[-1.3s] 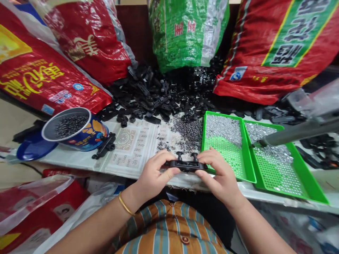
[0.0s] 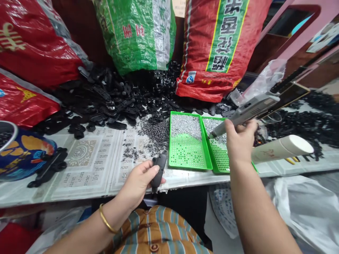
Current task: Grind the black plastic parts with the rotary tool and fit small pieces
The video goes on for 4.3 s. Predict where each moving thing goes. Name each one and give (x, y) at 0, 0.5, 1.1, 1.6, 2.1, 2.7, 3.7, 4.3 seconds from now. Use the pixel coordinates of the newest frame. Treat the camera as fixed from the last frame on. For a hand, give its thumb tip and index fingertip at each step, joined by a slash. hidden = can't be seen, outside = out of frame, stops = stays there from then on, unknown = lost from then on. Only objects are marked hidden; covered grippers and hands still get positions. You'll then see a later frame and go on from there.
grey electric rotary tool: (246, 114) (246, 141) (234, 141) (213, 144) (205, 146) (210, 156) (227, 140) (231, 142)
long black plastic part with wheels: (158, 171) (159, 168) (160, 168) (159, 169) (159, 169) (164, 166) (156, 178) (158, 177)
left hand: (168, 168)/(164, 173) (169, 164)/(167, 169) (169, 164)/(167, 169) (169, 162)/(165, 169) (169, 164)/(166, 169) (173, 164)/(170, 168) (167, 166)/(165, 167) (168, 168)/(167, 168)
right hand: (236, 125)/(253, 117) (235, 145)/(223, 137) (225, 145)/(216, 138) (218, 143)/(197, 138) (197, 149)/(185, 148) (208, 167)/(189, 145) (219, 145)/(209, 137) (229, 143)/(212, 135)

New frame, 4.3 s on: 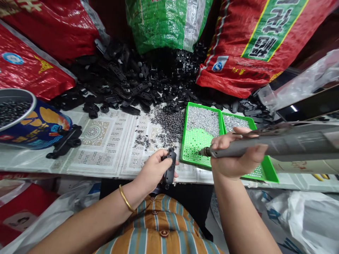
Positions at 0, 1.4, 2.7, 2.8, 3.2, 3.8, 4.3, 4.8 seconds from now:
grey electric rotary tool: (275, 145) (229, 149) (248, 131) (264, 130) (270, 141) (256, 140) (267, 153) (253, 145)
long black plastic part with wheels: (169, 168) (169, 168) (188, 146) (182, 141) (176, 145) (175, 146) (176, 154) (174, 155)
left hand: (181, 161)/(179, 161) (182, 160)/(180, 160) (189, 162)/(185, 162) (184, 158)/(181, 160) (178, 155)/(176, 161) (178, 158)/(179, 158) (181, 161)/(181, 165) (180, 162)/(180, 166)
right hand: (271, 146)/(243, 133) (216, 157)/(199, 151) (210, 137)/(219, 127) (221, 135)/(230, 126) (262, 148)/(237, 135) (250, 146)/(228, 136) unknown

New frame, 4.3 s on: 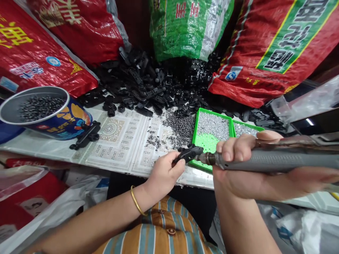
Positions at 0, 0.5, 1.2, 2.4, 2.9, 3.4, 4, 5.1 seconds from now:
grey electric rotary tool: (286, 158) (277, 150) (272, 155) (329, 174) hidden hidden hidden hidden
long black plastic part with wheels: (188, 155) (185, 156) (184, 159) (210, 164) (209, 159) (153, 162) (97, 151) (126, 149)
small black plastic ring piece: hidden hidden hidden hidden hidden hidden (117, 119) (134, 146)
left hand: (192, 163)/(191, 167) (192, 163)/(191, 168) (192, 164)/(190, 169) (213, 171)/(212, 172) (202, 169)/(202, 170) (150, 156)/(165, 155) (97, 144)/(110, 142) (136, 147)/(141, 144)

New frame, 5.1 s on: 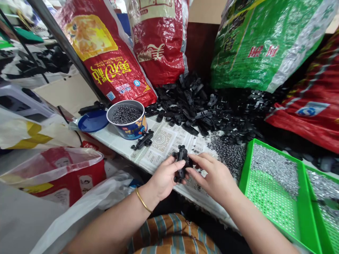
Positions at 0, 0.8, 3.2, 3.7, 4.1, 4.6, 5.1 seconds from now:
long black plastic part with wheels: (181, 163) (186, 163) hidden hidden hidden (200, 170) (201, 173)
small black plastic ring piece: (189, 162) (194, 165) hidden hidden hidden (208, 175) (208, 176)
right hand: (198, 169)/(196, 156) (201, 171)/(201, 164) unknown

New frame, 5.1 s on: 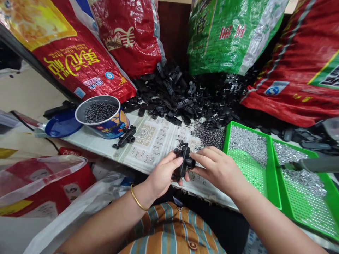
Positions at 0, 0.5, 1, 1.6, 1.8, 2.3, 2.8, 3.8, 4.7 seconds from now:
grey electric rotary tool: (319, 164) (319, 164) (319, 164) (319, 164) (319, 164) (319, 164) (319, 164) outside outside
long black plastic part with wheels: (183, 162) (181, 159) (181, 158) (178, 160) (180, 160) (181, 161) (181, 163) (227, 175) (248, 181)
small black plastic ring piece: (190, 163) (188, 162) (188, 161) (187, 160) (188, 161) (189, 161) (188, 163) (229, 175) (250, 182)
left hand: (190, 160)/(193, 162) (190, 160)/(192, 157) (193, 164)/(192, 160) (192, 164)/(190, 162) (192, 163)/(192, 162) (192, 162)/(191, 162) (189, 159)/(190, 165) (239, 179)/(234, 177) (261, 185)/(253, 187)
right hand: (198, 171)/(198, 159) (194, 170)/(197, 159) (193, 167)/(197, 159) (192, 168)/(192, 156) (194, 167)/(194, 158) (192, 167)/(199, 166) (193, 171)/(196, 162) outside outside

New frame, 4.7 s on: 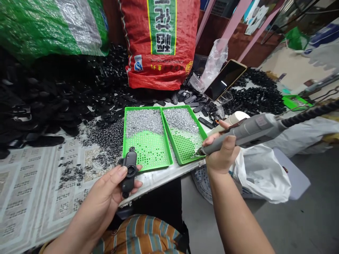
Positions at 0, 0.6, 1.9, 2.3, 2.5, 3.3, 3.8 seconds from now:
grey electric rotary tool: (244, 133) (243, 134) (265, 128) (245, 125) (245, 125) hidden hidden
long black plastic part with wheels: (129, 171) (129, 173) (166, 157) (160, 161) (159, 161) (158, 163) (157, 163)
small black plastic ring piece: (131, 171) (131, 171) (170, 156) (164, 160) stops
left hand: (137, 168)/(144, 169) (135, 170)/(142, 168) (179, 154)/(179, 158) (170, 157)/(171, 161) (169, 158)/(171, 161) (167, 155)/(167, 165) (167, 155)/(167, 165)
right hand: (239, 137)/(229, 124) (238, 139)/(227, 126) (254, 137)/(237, 120) (241, 132)/(228, 120) (241, 132)/(227, 121) unknown

